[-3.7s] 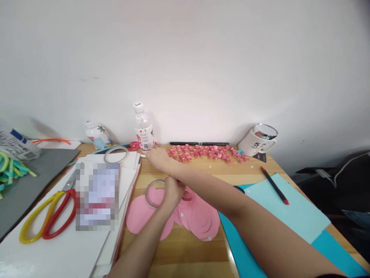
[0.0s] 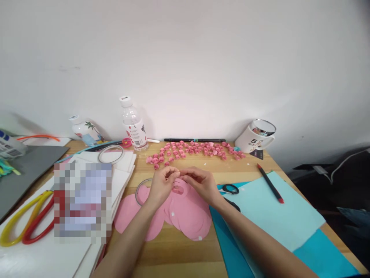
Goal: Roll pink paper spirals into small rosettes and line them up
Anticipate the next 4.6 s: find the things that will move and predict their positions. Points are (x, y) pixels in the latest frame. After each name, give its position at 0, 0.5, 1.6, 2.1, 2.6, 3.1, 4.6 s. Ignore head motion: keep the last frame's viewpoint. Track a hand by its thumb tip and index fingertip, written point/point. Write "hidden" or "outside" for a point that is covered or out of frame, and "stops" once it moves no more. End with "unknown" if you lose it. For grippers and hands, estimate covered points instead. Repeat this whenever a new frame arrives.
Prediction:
pink paper spiral strip: (179, 186) (181, 189) (186, 188) (185, 186) (185, 186) (188, 188) (189, 190)
small pink paper rosette: (149, 161) (149, 161) (146, 159) (149, 151) stops
left hand: (180, 174)/(180, 176) (185, 176)/(184, 182) (145, 161)/(146, 159) (148, 154)/(149, 150) (154, 159)/(152, 160) (191, 180)/(190, 178) (186, 177)/(187, 181)
right hand: (184, 177)/(180, 174) (185, 179)/(180, 176) (192, 177)/(190, 175) (190, 177)/(189, 177) (191, 177)/(190, 176) (192, 179)/(190, 177) (194, 179)/(195, 174)

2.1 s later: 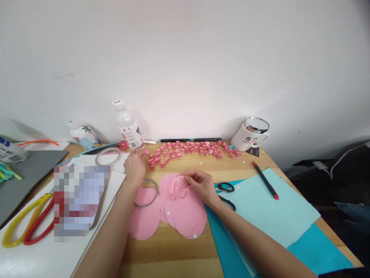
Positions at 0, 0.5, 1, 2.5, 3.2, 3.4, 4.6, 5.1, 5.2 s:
left hand: (145, 155)/(146, 152) (150, 160)/(149, 161) (186, 180)/(184, 178) (181, 177)/(182, 181) (182, 178)/(182, 183) stops

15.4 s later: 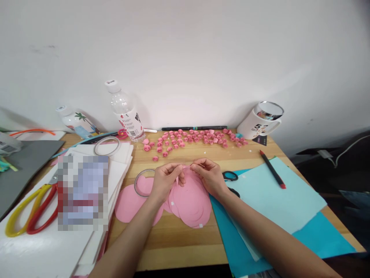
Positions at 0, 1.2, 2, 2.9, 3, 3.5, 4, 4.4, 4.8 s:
left hand: (184, 167)/(184, 172) (182, 167)/(185, 167) (182, 166)/(184, 165) (182, 166)/(184, 165) (182, 166)/(185, 166) (182, 166)/(184, 165) (185, 169)/(187, 167) (187, 170)/(188, 167) (191, 174)/(192, 167)

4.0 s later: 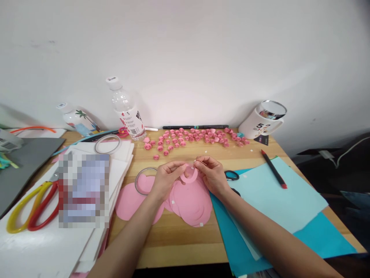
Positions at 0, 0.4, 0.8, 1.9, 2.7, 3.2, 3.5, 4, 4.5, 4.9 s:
left hand: (186, 167)/(188, 166) (188, 168)/(189, 165) (192, 172)/(193, 166) (188, 170)/(190, 165) stops
right hand: (196, 164)/(199, 162) (197, 162)/(197, 159) (195, 165)/(197, 163) (195, 164)/(196, 161) (195, 163)/(194, 160) (194, 166)/(195, 164) (192, 169)/(195, 166) (193, 166)/(192, 163) (192, 167)/(190, 163) (191, 171)/(192, 168)

